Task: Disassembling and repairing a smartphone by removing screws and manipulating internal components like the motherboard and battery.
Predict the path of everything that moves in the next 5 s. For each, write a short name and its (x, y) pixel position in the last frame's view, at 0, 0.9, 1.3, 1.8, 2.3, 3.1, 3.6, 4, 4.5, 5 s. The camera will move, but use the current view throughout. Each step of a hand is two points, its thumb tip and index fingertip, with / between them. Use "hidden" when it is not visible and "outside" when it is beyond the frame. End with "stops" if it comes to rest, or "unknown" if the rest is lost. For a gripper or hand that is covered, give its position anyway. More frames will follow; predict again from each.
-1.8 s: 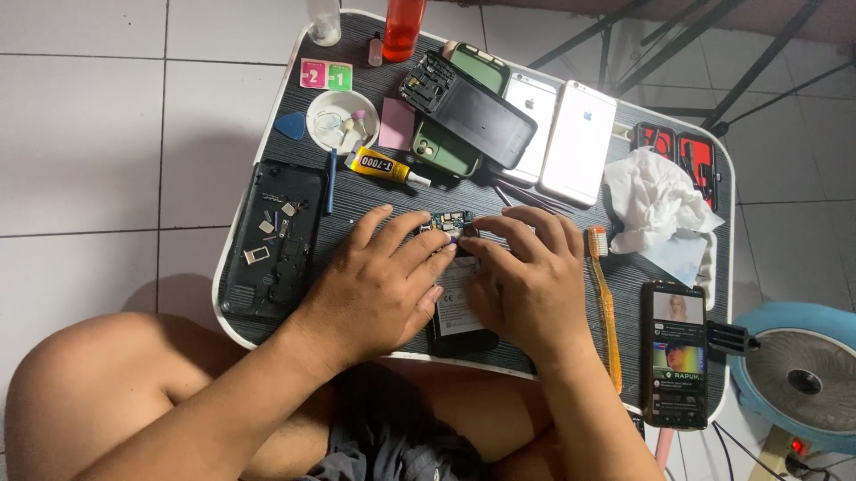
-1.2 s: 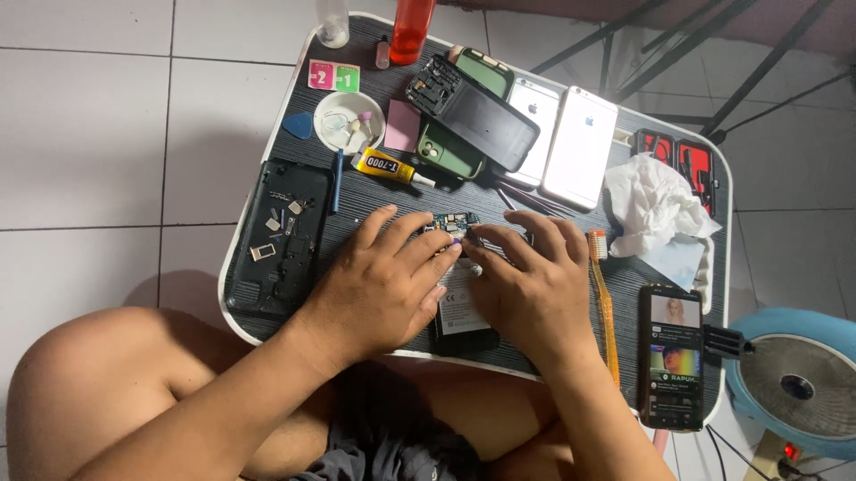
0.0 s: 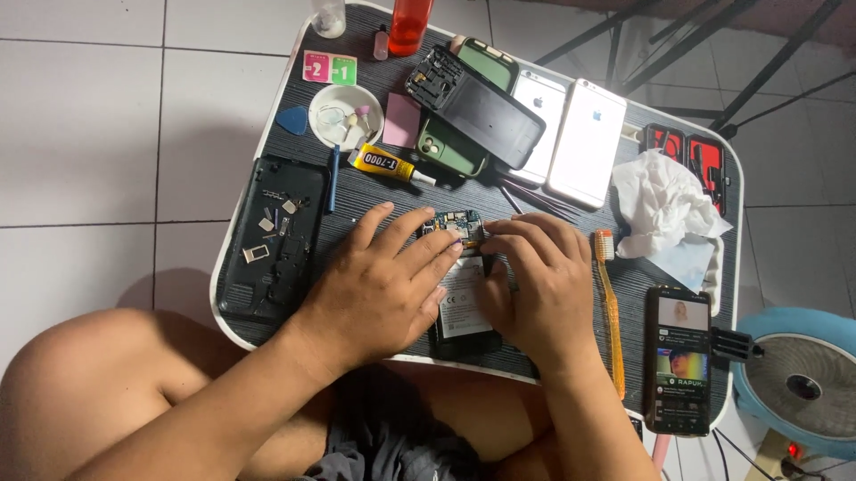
black phone case: (481, 110) (481, 110) (481, 110) (481, 110) (481, 110) (481, 110) (473, 112) (477, 130) (480, 136) (484, 133)
small black motherboard cover: (435, 77) (435, 77) (435, 77) (435, 77) (435, 77) (435, 77) (435, 77) (433, 71) (441, 87) (451, 94)
right hand: (493, 266)/(483, 250) (489, 268)/(480, 245) (485, 268)/(467, 245) (481, 263)/(465, 245) (478, 264)/(464, 244) (496, 171)/(503, 112) (489, 122)/(483, 102) (459, 105)/(454, 101) (460, 103)/(454, 101) (500, 118)/(495, 97)

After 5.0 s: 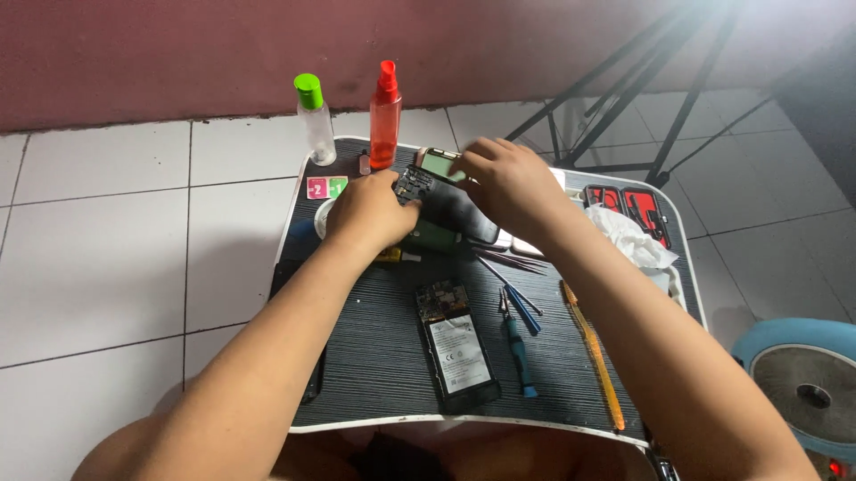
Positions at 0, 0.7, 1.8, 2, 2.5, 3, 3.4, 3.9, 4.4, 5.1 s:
black phone case: (448, 206) (448, 202) (405, 405) (423, 385) (448, 318) (455, 312) (466, 323) (475, 337) (490, 332) (460, 307)
small black motherboard cover: (415, 184) (420, 187) (353, 446) (375, 423) (414, 349) (428, 337) (445, 369) (470, 398) (485, 392) (568, 343)
left hand: (412, 209)/(393, 187) (415, 209)/(390, 189) (330, 454)/(325, 408) (358, 435)/(343, 386) (402, 372)/(380, 314) (413, 358)/(393, 295) (435, 373)/(412, 338) (450, 390)/(445, 349) (473, 398)/(467, 355) (435, 338)/(419, 297)
right hand: (460, 191)/(453, 177) (474, 215)/(475, 212) (632, 422)/(689, 388) (628, 436)/(685, 392) (619, 439)/(686, 413) (620, 448)/(700, 417) (561, 437)/(593, 401) (479, 431)/(490, 385) (482, 421)/(505, 382) (553, 356)/(557, 361)

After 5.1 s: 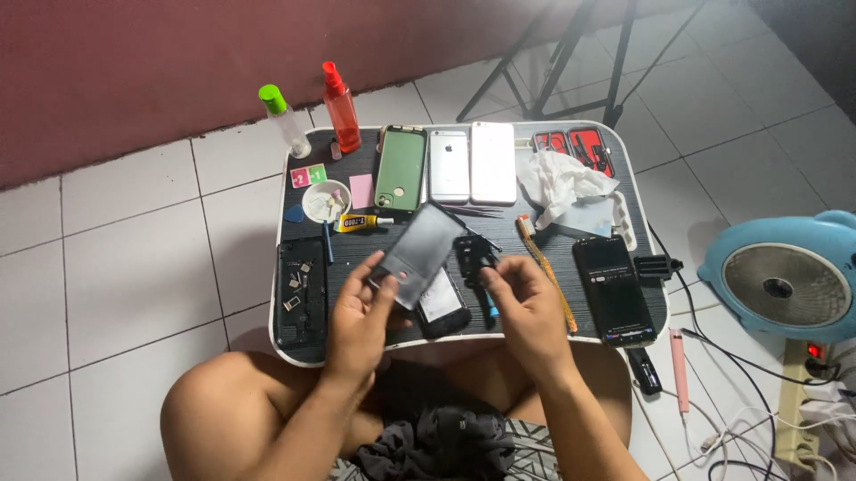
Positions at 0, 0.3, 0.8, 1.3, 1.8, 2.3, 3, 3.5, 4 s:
black phone case: (416, 255) (403, 173) stops
small black motherboard cover: (475, 259) (473, 284) (468, 295) (451, 286) (462, 285) (454, 293) (425, 272) (406, 258) (403, 257)
left hand: (390, 280)/(378, 252) (372, 196)/(366, 177) (378, 181)/(364, 160) (414, 295)/(404, 263) (417, 297)/(401, 271) (424, 300)/(399, 269) (411, 293)/(400, 264) (392, 288)/(384, 255) (399, 288)/(392, 254)
right hand: (486, 278)/(491, 283) (490, 306)/(479, 300) (489, 314)/(480, 300) (463, 304)/(466, 272) (479, 291)/(486, 267) (466, 280)/(450, 263) (431, 276)/(421, 264) (423, 253)/(418, 237) (415, 240)/(406, 232)

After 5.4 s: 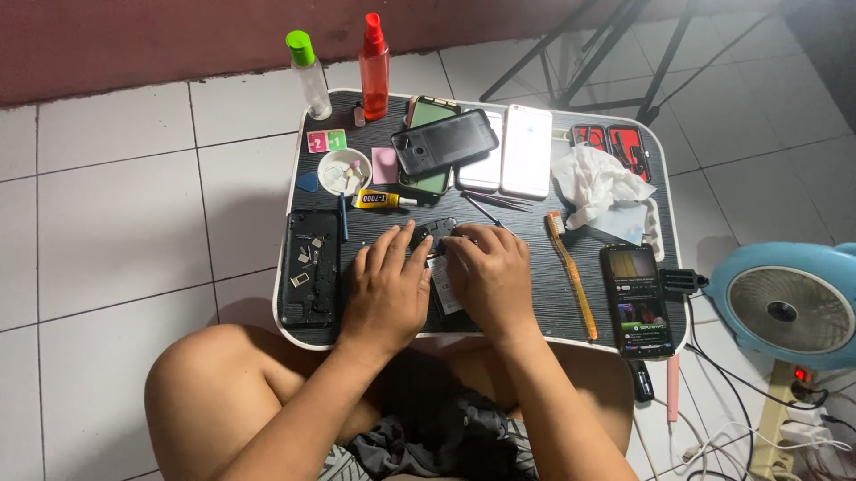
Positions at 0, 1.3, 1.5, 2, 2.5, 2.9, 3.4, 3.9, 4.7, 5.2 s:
opened smartphone with exposed battery: (444, 271) (450, 264) (449, 268) (446, 269) (461, 271) (460, 311) (465, 308) (431, 278) (428, 275) (424, 274)
small black motherboard cover: (435, 235) (446, 231) (446, 237) (443, 240) (452, 233) (460, 258) (467, 255) (418, 228) stops
light blue screwdriver: (520, 263) (520, 263) (520, 263) (520, 263) hidden hidden hidden (506, 265) (551, 219) (539, 218)
left hand: (428, 271)/(432, 239) (439, 247)/(423, 229) (443, 246)/(419, 237) (435, 246)/(422, 235) (443, 230)/(444, 221) (470, 251)/(474, 252) (479, 244)/(484, 262) (420, 232)/(442, 191) (384, 206)/(427, 202) (367, 204)/(434, 189)
right hand: (453, 250)/(444, 240) (439, 295)/(450, 252) (437, 292)/(451, 253) (432, 289)/(467, 237) (440, 287)/(492, 239) (494, 259)/(485, 249) (496, 251)/(482, 254) (515, 278)/(529, 277) (539, 223)/(557, 204) (516, 229)/(580, 202)

